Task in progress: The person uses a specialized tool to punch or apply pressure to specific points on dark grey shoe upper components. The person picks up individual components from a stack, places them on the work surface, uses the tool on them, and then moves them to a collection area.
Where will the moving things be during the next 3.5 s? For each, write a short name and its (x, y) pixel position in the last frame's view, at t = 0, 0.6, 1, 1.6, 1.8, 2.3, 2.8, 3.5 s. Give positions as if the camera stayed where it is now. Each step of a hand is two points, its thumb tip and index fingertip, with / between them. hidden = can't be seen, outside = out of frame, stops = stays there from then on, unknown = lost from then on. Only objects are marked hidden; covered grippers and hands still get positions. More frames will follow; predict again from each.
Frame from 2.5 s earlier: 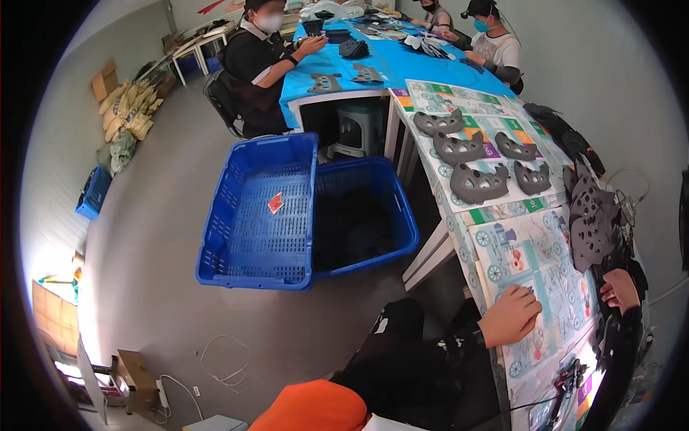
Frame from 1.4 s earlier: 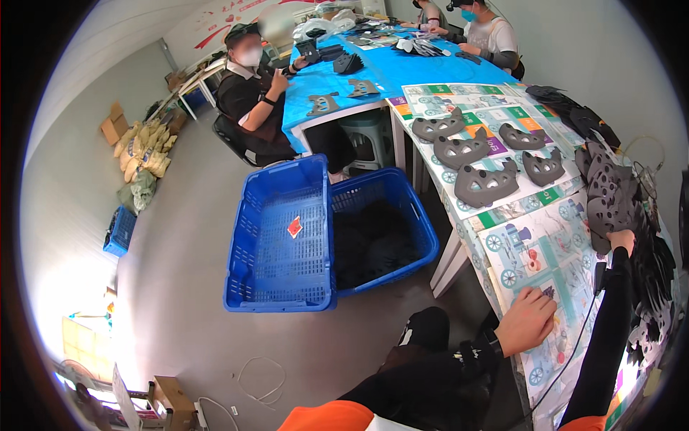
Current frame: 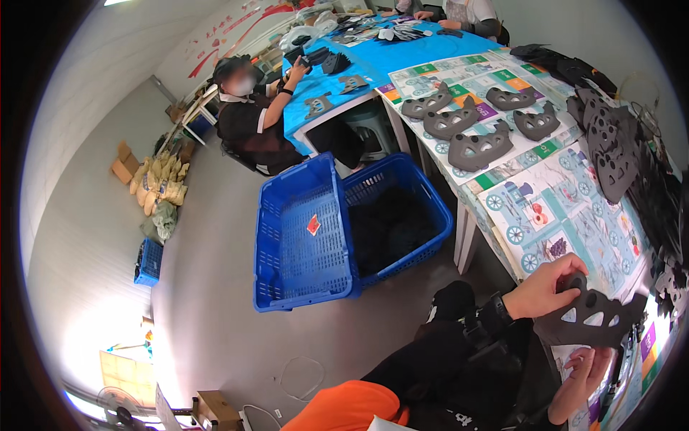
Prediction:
dark grey shoe upper piece: (590, 321) (578, 336) (583, 332) (577, 337) (571, 332) (579, 332) (571, 336) (597, 308)
left hand: (574, 297)/(582, 276) (575, 276)/(580, 235) (581, 313)/(595, 253) (570, 293)/(586, 277) (519, 306)/(507, 234) (519, 335)/(500, 329) (558, 301)/(558, 285) (585, 291)/(584, 281)
right hand: (595, 350)/(604, 337) (586, 353)/(591, 340) (592, 355)/(594, 343) (587, 355)/(587, 344) (583, 350)/(582, 339) (590, 349)/(591, 338) (586, 352)/(580, 362) (617, 389)/(642, 358)

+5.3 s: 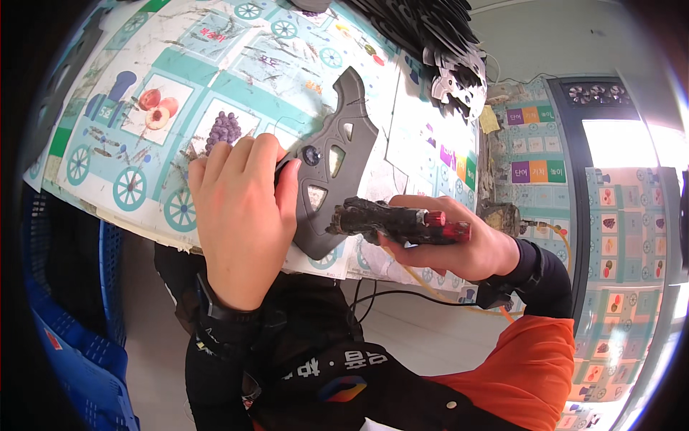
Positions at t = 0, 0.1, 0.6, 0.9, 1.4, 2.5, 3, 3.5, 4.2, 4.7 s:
black spray gun with red knobs: (393, 221) (394, 218) (395, 217) (394, 222) (402, 210) (423, 167) (427, 150) (426, 138) (416, 141) (423, 162)
right hand: (402, 257)/(390, 240) (401, 254)/(382, 221) (396, 256)/(374, 214) (396, 260)/(373, 227) (402, 248)/(385, 214) (415, 202)/(409, 191) (419, 191)/(417, 189) (418, 173)/(414, 169) (412, 181)/(408, 180) (415, 197)/(410, 190)

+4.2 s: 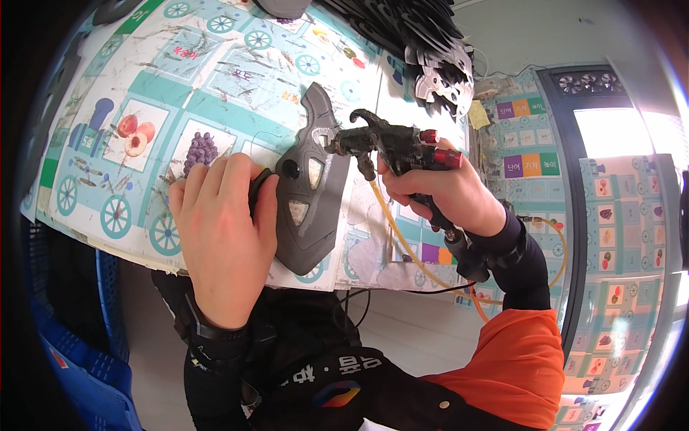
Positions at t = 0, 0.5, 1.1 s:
black spray gun with red knobs: (396, 148) (404, 168) (390, 172)
right hand: (394, 189)/(390, 188) (398, 205)/(393, 198) (387, 212)/(382, 202)

